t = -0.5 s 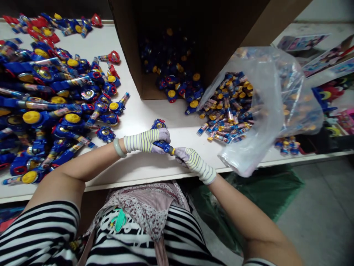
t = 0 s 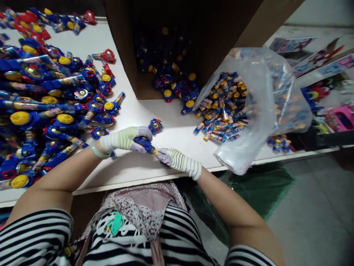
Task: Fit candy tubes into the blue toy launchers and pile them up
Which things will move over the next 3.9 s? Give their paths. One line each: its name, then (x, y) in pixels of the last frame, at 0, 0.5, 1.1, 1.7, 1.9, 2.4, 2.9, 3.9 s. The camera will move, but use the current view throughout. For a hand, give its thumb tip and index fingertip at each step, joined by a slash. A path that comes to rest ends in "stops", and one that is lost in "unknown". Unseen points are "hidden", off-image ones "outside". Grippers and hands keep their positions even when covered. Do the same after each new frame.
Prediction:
blue toy launcher: (144, 144) (88, 79) hidden hidden hidden hidden hidden hidden
blue toy launcher: (155, 126) (155, 126) (148, 119) (150, 131) (151, 131) (151, 134) (140, 131) hidden
candy tube: hidden hidden (186, 129) (167, 138) (166, 138) (165, 149) (154, 147) hidden
left hand: (146, 147)/(147, 136) (126, 104)/(122, 86) (150, 112)/(149, 112) (153, 120)/(153, 125) (152, 120)/(153, 127) (159, 131)/(157, 128) (144, 127)/(146, 123) (75, 103)/(63, 90)
right hand: (161, 152)/(158, 152) (192, 128)/(195, 126) (185, 130)/(185, 124) (163, 140)/(164, 134) (163, 140)/(165, 135) (163, 139)/(158, 149) (150, 139)/(146, 150) (158, 130)/(158, 128)

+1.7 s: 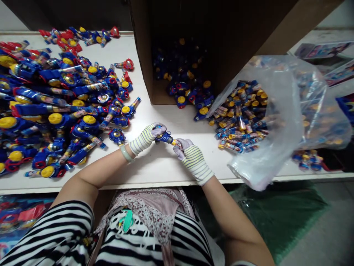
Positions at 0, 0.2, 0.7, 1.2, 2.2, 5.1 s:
blue toy launcher: (164, 137) (164, 137) (164, 140) (153, 137) hidden hidden
candy tube: (178, 145) (178, 145) (176, 156) (166, 153) hidden hidden
large cardboard box: (191, 44) (191, 44) (191, 44) (191, 44) (191, 44) (198, 25)
left hand: (167, 127)/(166, 131) (166, 126)/(166, 133) (172, 138)/(170, 134) (158, 133)/(160, 129) (98, 107)/(89, 96) (156, 99)/(152, 93)
right hand: (175, 147)/(175, 140) (174, 146)/(176, 142) (175, 146)/(169, 155) (162, 145)/(158, 155) (170, 136)/(169, 134) unknown

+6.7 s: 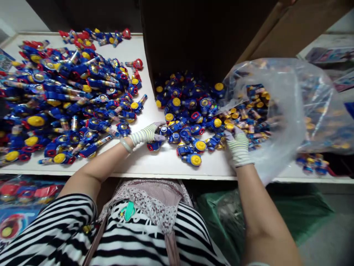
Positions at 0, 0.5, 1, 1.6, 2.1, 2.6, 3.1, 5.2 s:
blue toy launcher: (164, 131) (167, 135) (169, 139) (164, 140) (140, 117) hidden hidden hidden
candy tube: (231, 128) (180, 137) (178, 148) (176, 147) (158, 118) hidden hidden hidden
blue toy launcher: hidden hidden hidden hidden (154, 128) (154, 128) (154, 128) (159, 123)
left hand: (165, 137)/(167, 124) (165, 139)/(173, 131) (165, 140)/(175, 139) (163, 143)/(172, 139) (154, 128)/(159, 126) unknown
right hand: (226, 130)/(228, 125) (178, 140)/(177, 133) (173, 149)/(175, 151) (170, 142)/(173, 150) (190, 140)/(187, 140) (227, 144)/(229, 141) (168, 150)/(170, 146) (195, 138)/(195, 131)

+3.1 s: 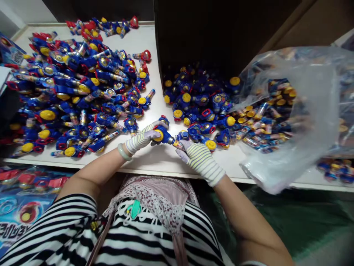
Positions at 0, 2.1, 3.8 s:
left hand: (162, 134)/(167, 128) (169, 118)/(168, 113) (173, 134)/(172, 124)
right hand: (177, 148)/(178, 144) (207, 137)/(206, 130) (256, 136)/(267, 132)

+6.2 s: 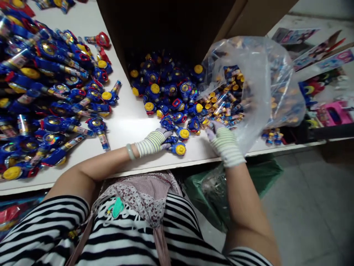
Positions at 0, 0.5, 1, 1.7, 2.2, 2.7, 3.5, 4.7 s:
blue toy launcher: (169, 140) (150, 135) (147, 134) (139, 125) hidden hidden hidden hidden
candy tube: (210, 126) (168, 145) (163, 150) (155, 137) hidden hidden hidden hidden
blue toy launcher: (178, 149) (178, 149) (178, 149) (178, 149) (178, 149) (183, 148) (158, 130) hidden
left hand: (173, 144)/(173, 135) (155, 135)/(157, 132) (153, 136)/(154, 128) (146, 123)/(144, 120) unknown
right hand: (206, 130)/(206, 124) (164, 147)/(166, 146) (161, 141)/(156, 153) (147, 139)/(153, 141) (205, 109)/(205, 106) (209, 114)/(210, 109) (164, 141)/(161, 146) (200, 125)/(202, 118)

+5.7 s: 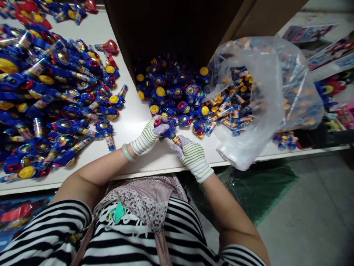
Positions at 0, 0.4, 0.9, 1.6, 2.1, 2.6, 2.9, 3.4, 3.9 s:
candy tube: (178, 142) (173, 150) hidden hidden hidden hidden hidden hidden hidden
blue toy launcher: hidden hidden (173, 130) (174, 126) (160, 128) (159, 130) (155, 128) hidden hidden
candy tube: hidden hidden hidden (212, 129) (172, 142) (170, 147) (167, 148) hidden hidden
left hand: (170, 125)/(167, 121) (170, 136)/(167, 125) unknown
right hand: (174, 143)/(175, 137) (174, 140)/(164, 150) (173, 139)/(170, 132) (206, 131)/(210, 126) (169, 143)/(170, 138) (168, 137)/(161, 147) (167, 137)/(159, 151) (157, 140)/(154, 140) (206, 135)/(202, 128)

